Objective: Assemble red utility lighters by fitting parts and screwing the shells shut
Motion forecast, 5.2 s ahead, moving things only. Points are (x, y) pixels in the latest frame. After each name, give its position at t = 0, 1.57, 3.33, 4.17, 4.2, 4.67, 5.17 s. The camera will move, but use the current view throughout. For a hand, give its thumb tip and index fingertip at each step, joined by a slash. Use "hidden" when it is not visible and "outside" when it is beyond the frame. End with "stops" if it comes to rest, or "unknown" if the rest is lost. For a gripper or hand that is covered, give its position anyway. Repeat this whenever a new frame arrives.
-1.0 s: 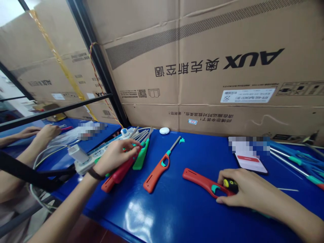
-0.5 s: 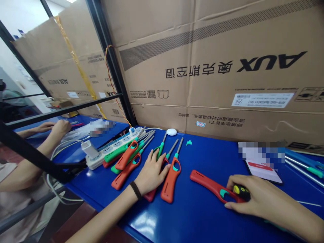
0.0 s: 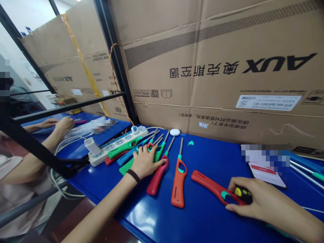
red utility lighter with teal trigger: (215, 188) (206, 176) (221, 197) stops
black and yellow screwdriver: (244, 194) (231, 190) outside outside outside outside outside
crimson utility lighter: (158, 175) (171, 170) stops
green utility lighter: (133, 164) (155, 160) stops
left hand: (163, 158)/(156, 145) (154, 139)/(150, 133) (205, 192)/(213, 186) stops
right hand: (228, 204)/(232, 198) (218, 189)/(216, 182) outside outside outside outside outside

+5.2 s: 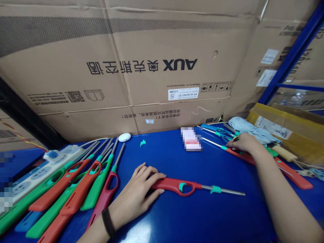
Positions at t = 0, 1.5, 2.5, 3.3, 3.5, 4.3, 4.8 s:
red utility lighter with teal trigger: (174, 185) (158, 184) (167, 183) (164, 181) stops
black and yellow screwdriver: (235, 139) (166, 176) (169, 173) stops
left hand: (161, 189)/(167, 178) (149, 168)/(152, 167) (148, 174)/(154, 171) (149, 179)/(161, 172) (150, 179)/(162, 172) (150, 183)/(160, 176) (142, 181)/(143, 176)
right hand: (228, 143)/(231, 146) (154, 169)/(152, 169) (157, 174)/(157, 170) (160, 188)/(164, 179) (160, 187)/(164, 178) stops

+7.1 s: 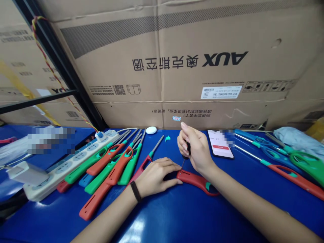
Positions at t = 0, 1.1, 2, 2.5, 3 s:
red utility lighter with teal trigger: (196, 180) (193, 181) (211, 187) (201, 187) hidden
black and yellow screwdriver: (188, 148) (179, 148) (183, 150) (179, 159) (178, 157)
left hand: (183, 184)/(184, 171) (183, 183)/(182, 170) (189, 185)/(192, 172) (197, 194)/(194, 173) (188, 178)/(188, 172)
right hand: (181, 122)/(189, 143) (169, 149)/(174, 144) (174, 158)/(171, 148) (172, 155)/(175, 159) (177, 161)/(164, 152)

